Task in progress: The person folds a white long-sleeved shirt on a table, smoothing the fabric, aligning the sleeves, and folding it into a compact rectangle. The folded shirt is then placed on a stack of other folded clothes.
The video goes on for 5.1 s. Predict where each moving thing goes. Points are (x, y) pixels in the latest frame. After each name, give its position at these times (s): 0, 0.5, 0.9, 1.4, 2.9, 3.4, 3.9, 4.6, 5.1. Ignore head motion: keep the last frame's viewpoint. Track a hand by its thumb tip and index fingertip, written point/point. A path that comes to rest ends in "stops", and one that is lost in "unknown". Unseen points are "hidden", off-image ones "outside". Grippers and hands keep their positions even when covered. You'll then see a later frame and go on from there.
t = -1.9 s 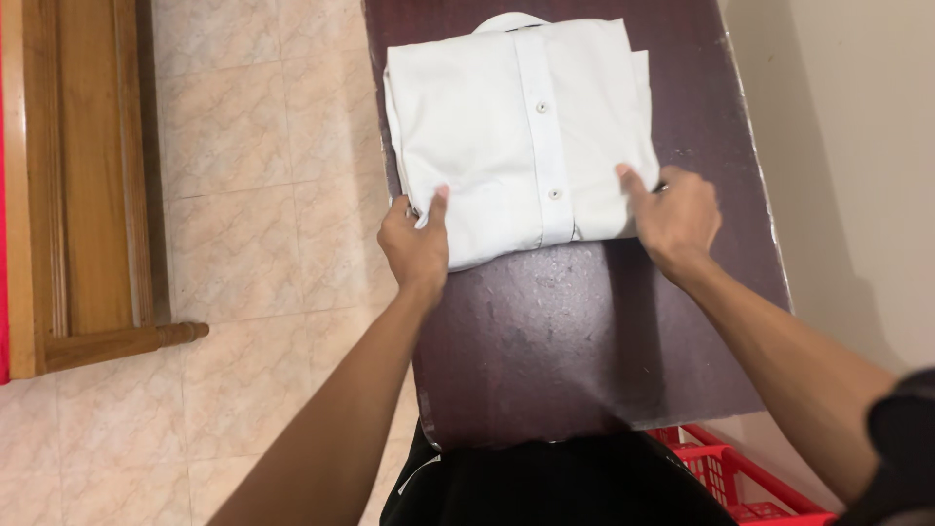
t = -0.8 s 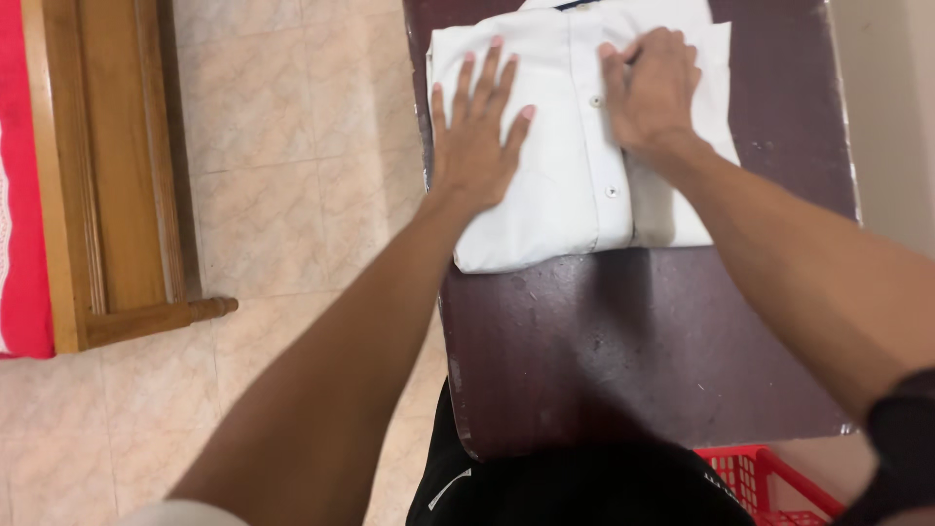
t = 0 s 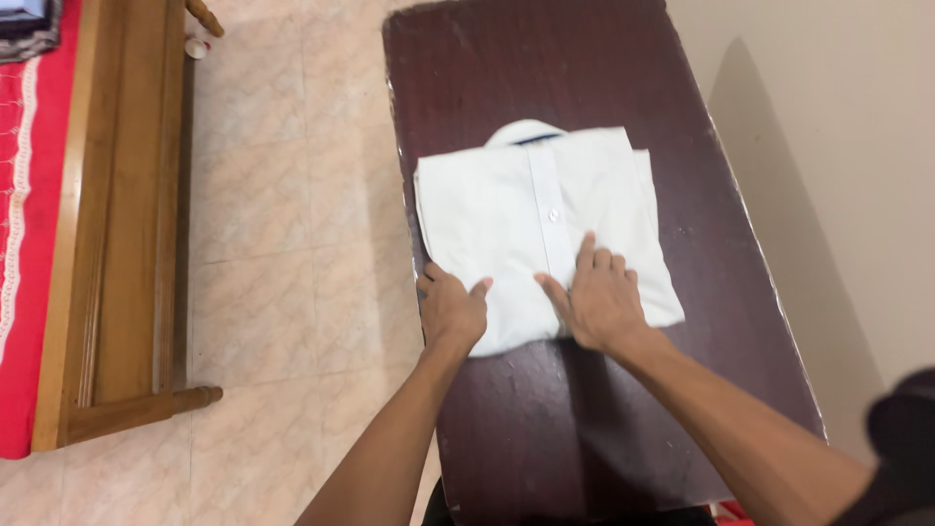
white button-up shirt: (541, 237) (556, 324) (530, 265) (530, 299) (552, 268) (536, 306) (466, 322) (236, 126) outside
left hand: (490, 280)/(431, 271) (508, 369)/(486, 342) (720, 320)/(662, 272) (431, 326)/(433, 329) (470, 243)/(446, 252) (470, 311)/(448, 282) (376, 318)/(368, 273) (71, 148)/(65, 118) outside
right hand: (539, 278)/(596, 235) (558, 346)/(614, 316) (652, 280)/(597, 277) (667, 306)/(672, 317) (625, 268)/(655, 297) (598, 319)/(619, 316) (526, 316)/(530, 319) (306, 97)/(318, 97) outside

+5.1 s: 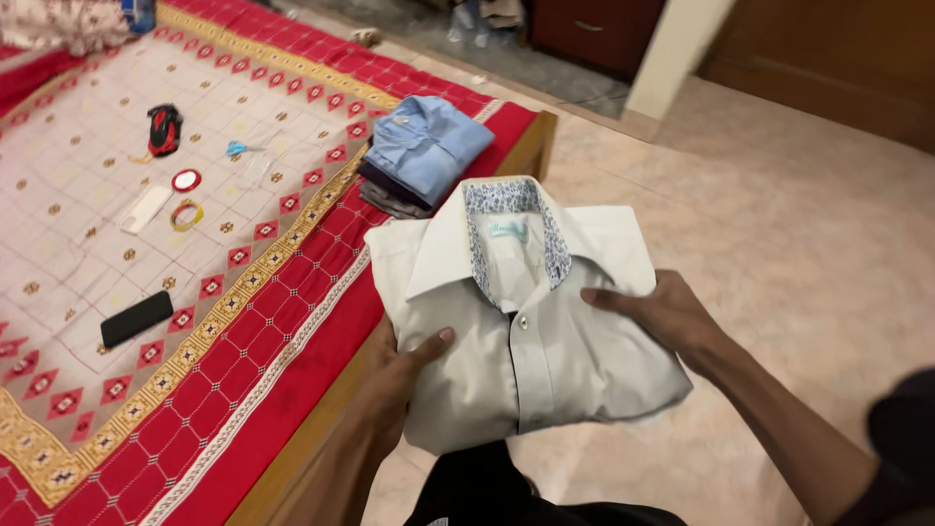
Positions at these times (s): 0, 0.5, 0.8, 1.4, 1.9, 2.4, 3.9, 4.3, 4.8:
white button-up shirt: (523, 314) (470, 192) (450, 174) (440, 145) (440, 145) (440, 145) hidden hidden hidden
left hand: (450, 333)/(429, 309) (423, 223)/(400, 213) (407, 203)/(378, 196) (434, 203)/(453, 214) (280, 147)/(286, 148) (335, 78)/(343, 76) (756, 79)/(752, 93) (810, 79)/(804, 92) (823, 96)/(814, 109)
right hand: (588, 300)/(602, 303) (514, 144)/(525, 142) (505, 129)/(532, 129) (479, 185)/(478, 195) (395, 98)/(390, 105) (498, 100)/(497, 119) (724, 84)/(713, 96) (763, 127)/(752, 140) (763, 251)/(751, 261)

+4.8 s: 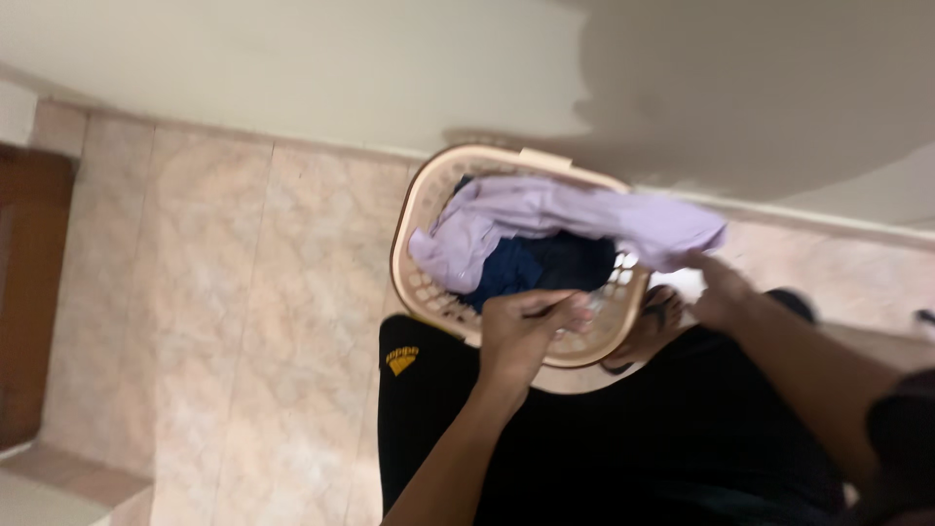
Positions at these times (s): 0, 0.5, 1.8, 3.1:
lavender shirt: (548, 212) (549, 217) (589, 293) (702, 226)
left hand: (582, 300)/(583, 297) (582, 286)/(584, 304) (642, 518)/(741, 456) (885, 271)/(744, 259)
right hand: (690, 254)/(675, 254) (664, 242)/(649, 234) (803, 477)/(825, 414) unknown

